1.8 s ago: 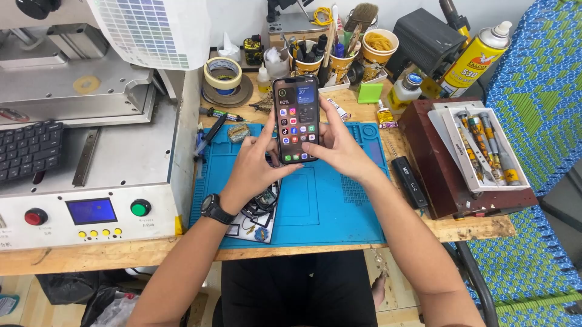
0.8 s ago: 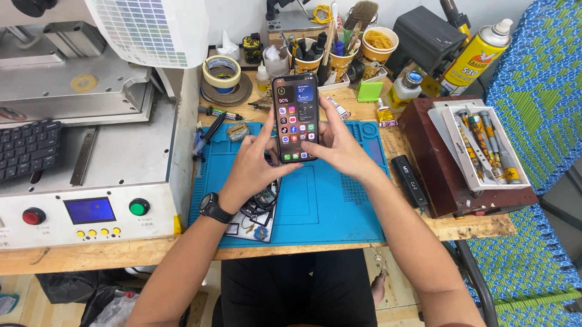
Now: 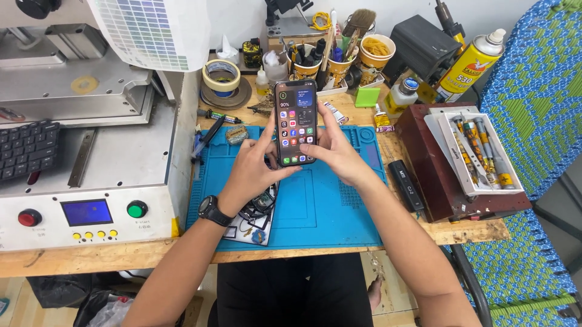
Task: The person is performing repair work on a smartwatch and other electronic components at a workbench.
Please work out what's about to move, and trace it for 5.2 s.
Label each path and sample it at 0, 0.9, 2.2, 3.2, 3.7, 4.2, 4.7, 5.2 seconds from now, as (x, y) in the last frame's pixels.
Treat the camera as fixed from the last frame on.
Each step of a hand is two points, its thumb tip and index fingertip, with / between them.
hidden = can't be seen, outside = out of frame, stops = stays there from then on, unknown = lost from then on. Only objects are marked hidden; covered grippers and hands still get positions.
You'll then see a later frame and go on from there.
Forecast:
right hand: (300, 147)/(310, 97) (293, 156)/(308, 96) (294, 154)/(319, 88) (300, 163)/(321, 86) (300, 162)/(321, 84) (304, 146)/(321, 89) (309, 133)/(320, 88) (314, 127)/(311, 103)

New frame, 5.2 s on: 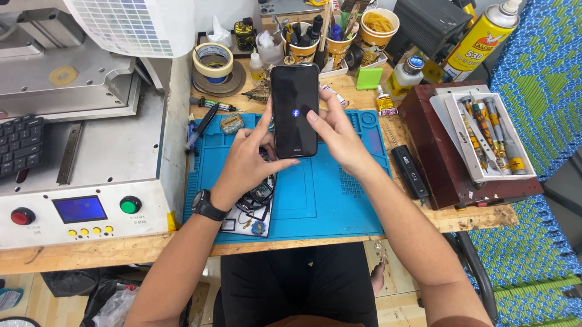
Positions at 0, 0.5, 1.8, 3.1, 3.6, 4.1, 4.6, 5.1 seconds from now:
black smartphone: (296, 111) (314, 98) (307, 106) (282, 121) (271, 131) stops
round smartwatch with black strap: (256, 195) (256, 195) (247, 109) (223, 111) (209, 108) (207, 108) (208, 107) (214, 108)
left hand: (295, 162)/(272, 100) (245, 128)/(237, 128) (248, 101)/(248, 115) (236, 113)/(219, 115) (236, 111)/(207, 110) (237, 111)/(205, 109) (234, 110)/(206, 108) (245, 114)/(209, 109)
right hand: (310, 113)/(307, 87) (328, 97)/(311, 88) (328, 108)/(308, 81) (313, 124)/(283, 105) (290, 137)/(271, 121) (286, 139)/(267, 123) (295, 132)/(269, 124) (294, 131)/(268, 124)

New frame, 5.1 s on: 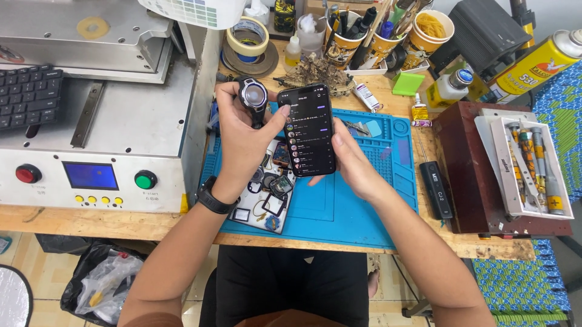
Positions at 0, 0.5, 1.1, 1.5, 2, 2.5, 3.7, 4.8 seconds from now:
black smartphone: (306, 131) (307, 130) (306, 131) (307, 131) (310, 131) (308, 132) (310, 131) (318, 124)
left hand: (285, 106)/(247, 94) (290, 111)/(251, 95) (292, 110)/(253, 95) (278, 102)/(250, 94) (275, 102)/(251, 95) (272, 100)/(247, 95) (275, 102)/(250, 94) (278, 107)/(257, 99)
right hand: (338, 135)/(306, 120) (335, 135)/(307, 118) (334, 136)/(307, 118) (334, 136)/(307, 121) (340, 134)/(308, 118) (337, 136)/(307, 118) (340, 134)/(310, 117) (326, 142)/(319, 109)

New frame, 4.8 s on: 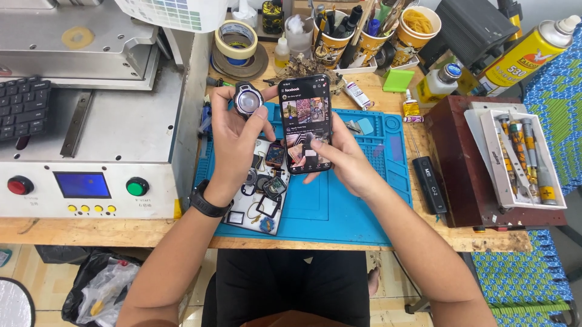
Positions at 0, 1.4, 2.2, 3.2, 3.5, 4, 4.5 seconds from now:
round smartwatch with black strap: (248, 101) (259, 106) (260, 107) (258, 105) (258, 106) (255, 103) (250, 99)
left hand: (263, 108)/(242, 101) (245, 106)/(250, 98) (244, 107)/(250, 99) (244, 105)/(249, 97) (243, 105)/(248, 96) (240, 102)/(245, 93) (237, 99)/(244, 90)
right hand: (314, 141)/(306, 109) (329, 121)/(314, 103) (334, 122)/(315, 100) (319, 134)/(310, 111) (319, 130)/(307, 111) (312, 148)/(306, 110) (306, 175)/(303, 111)

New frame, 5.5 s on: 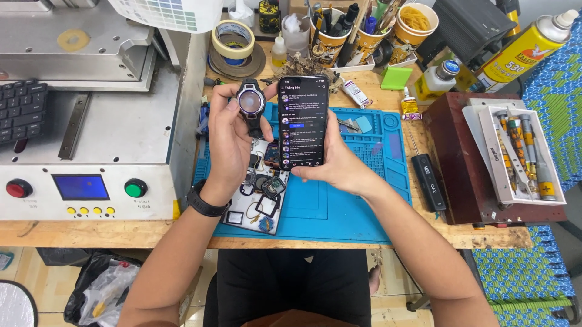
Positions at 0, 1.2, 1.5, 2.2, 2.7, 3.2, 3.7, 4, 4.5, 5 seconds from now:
black smartphone: (303, 123) (303, 122) (301, 121) (300, 122) (316, 111) (376, 83) (410, 42) (408, 51) (402, 49) (399, 48)
round smartwatch with black strap: (250, 101) (253, 102) (252, 101) (250, 99) (262, 106) (265, 109) (253, 103) stops
left hand: (237, 101)/(241, 93) (239, 102)/(244, 94) (237, 102)/(242, 95) (236, 99)/(244, 92) (249, 103)/(256, 96) (250, 106)/(256, 102) (240, 103)/(245, 101) (236, 102)/(244, 100) (240, 102)/(246, 102) (242, 105)/(246, 106)
right hand: (294, 177)/(308, 106) (296, 172)/(312, 103) (298, 159)/(307, 100) (298, 162)/(302, 104) (294, 149)/(340, 92) (346, 104)/(390, 77) (380, 51)/(441, 18) (382, 56)/(435, 31) (380, 57)/(440, 11) (381, 54)/(438, 2)

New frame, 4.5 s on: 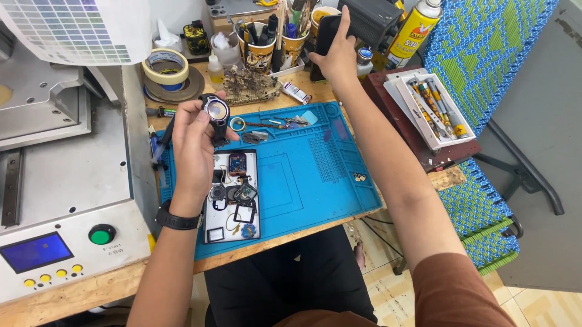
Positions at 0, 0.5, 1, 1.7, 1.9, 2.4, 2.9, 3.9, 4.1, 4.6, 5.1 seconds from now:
round smartwatch with black strap: (216, 111) (218, 111) (266, 130) (270, 133) (271, 136) (273, 134) (271, 125) (265, 134) (265, 135) (263, 134) (263, 124)
left hand: (205, 112)/(210, 111) (207, 115)/(210, 114) (260, 135)/(264, 122) (265, 137)/(262, 126) (267, 141)/(265, 129) (277, 143)/(272, 117) (272, 133)/(269, 108) (264, 145)/(268, 115) (262, 147)/(268, 116) (259, 145)/(266, 116) (265, 137)/(257, 104)
right hand: (312, 54)/(348, 7) (311, 51)/(345, 0) (278, 127)/(262, 115) (280, 139)/(275, 129) (277, 139)/(276, 135) (280, 128)/(286, 147) (282, 135)/(274, 139) (275, 149)/(271, 144) (276, 150)/(273, 148) (271, 147)/(271, 148) (275, 140)/(270, 143)

